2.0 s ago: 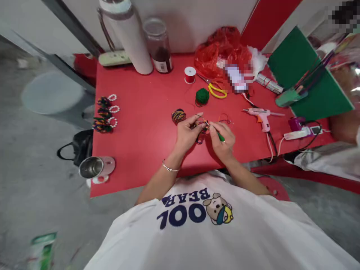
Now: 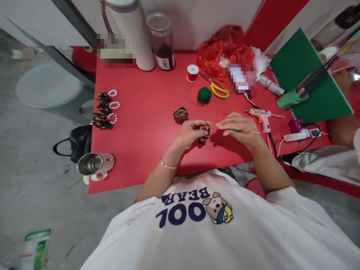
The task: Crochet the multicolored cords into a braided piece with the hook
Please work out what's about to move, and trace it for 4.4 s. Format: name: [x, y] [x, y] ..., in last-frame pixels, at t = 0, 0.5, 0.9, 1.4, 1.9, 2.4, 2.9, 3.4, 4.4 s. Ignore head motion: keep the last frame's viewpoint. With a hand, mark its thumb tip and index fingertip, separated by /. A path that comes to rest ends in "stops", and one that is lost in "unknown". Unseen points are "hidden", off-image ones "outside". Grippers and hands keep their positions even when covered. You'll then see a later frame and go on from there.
green-handled crochet hook: [238, 131] [244, 125] [218, 121] [209, 106] [201, 102] [200, 102] [205, 105] [205, 104] [213, 108]
multicolored braided piece: [204, 135] [204, 136] [206, 133] [200, 126] [202, 118] [203, 116] [204, 119] [206, 119] [207, 124]
left hand: [210, 133]/[212, 125] [208, 136]/[210, 132] [215, 130]/[210, 125] [201, 112]/[198, 117] [193, 109]/[190, 112] [193, 108]/[191, 111] [196, 111]/[195, 113] [197, 111]/[195, 113] [199, 110]/[201, 116]
right hand: [221, 136]/[218, 130] [231, 128]/[226, 128] [214, 121]/[209, 118] [210, 112]/[204, 113] [204, 118]/[204, 116] [207, 114]/[205, 112] [202, 119]/[201, 115] [208, 115]/[203, 113] [210, 108]/[210, 115]

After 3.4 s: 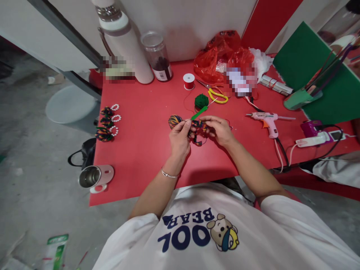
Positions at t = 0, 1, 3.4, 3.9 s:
green-handled crochet hook: [201, 112] [209, 115] [209, 118] [209, 118]
multicolored braided piece: [198, 128] [200, 133] [194, 156] [194, 156]
left hand: [192, 119]/[190, 121] [194, 118]/[197, 124] outside [103, 182]/[100, 184]
right hand: [204, 122]/[200, 120] [205, 116]/[208, 122] [185, 126]/[177, 104] [171, 129]/[164, 116]

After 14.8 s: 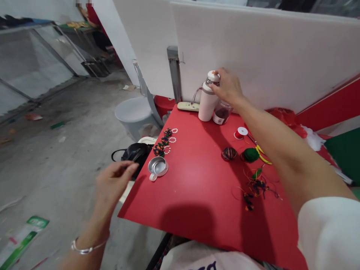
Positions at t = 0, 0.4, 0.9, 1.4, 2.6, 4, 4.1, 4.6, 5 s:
white thermos flask: [209, 100] [208, 97] [207, 92] [106, 105] hidden [101, 176] stops
left hand: [140, 162]/[137, 163] [209, 112]/[204, 102] [215, 101]/[205, 84] [127, 147]/[103, 111] unknown
right hand: [209, 83]/[213, 73] [208, 82]/[212, 74] [202, 76]/[207, 47] [178, 128]/[173, 89] [178, 169]/[174, 158] stops

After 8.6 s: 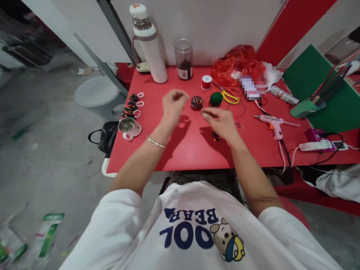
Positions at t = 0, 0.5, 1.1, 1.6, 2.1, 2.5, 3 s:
multicolored yarn ball: [197, 103] [197, 103] [193, 96] [195, 100] [194, 99] [198, 100] [199, 97]
left hand: [184, 93]/[183, 92] [197, 113]/[197, 91] [197, 99]/[192, 91] [197, 102]/[195, 94] [192, 96]/[190, 93] [198, 105]/[196, 94] [196, 101]/[196, 92]
right hand: [203, 113]/[199, 110] [217, 123]/[214, 119] [199, 108]/[203, 94] [213, 97]/[212, 104] [242, 94]/[239, 100] [213, 108]/[212, 94] [207, 93]/[205, 96]

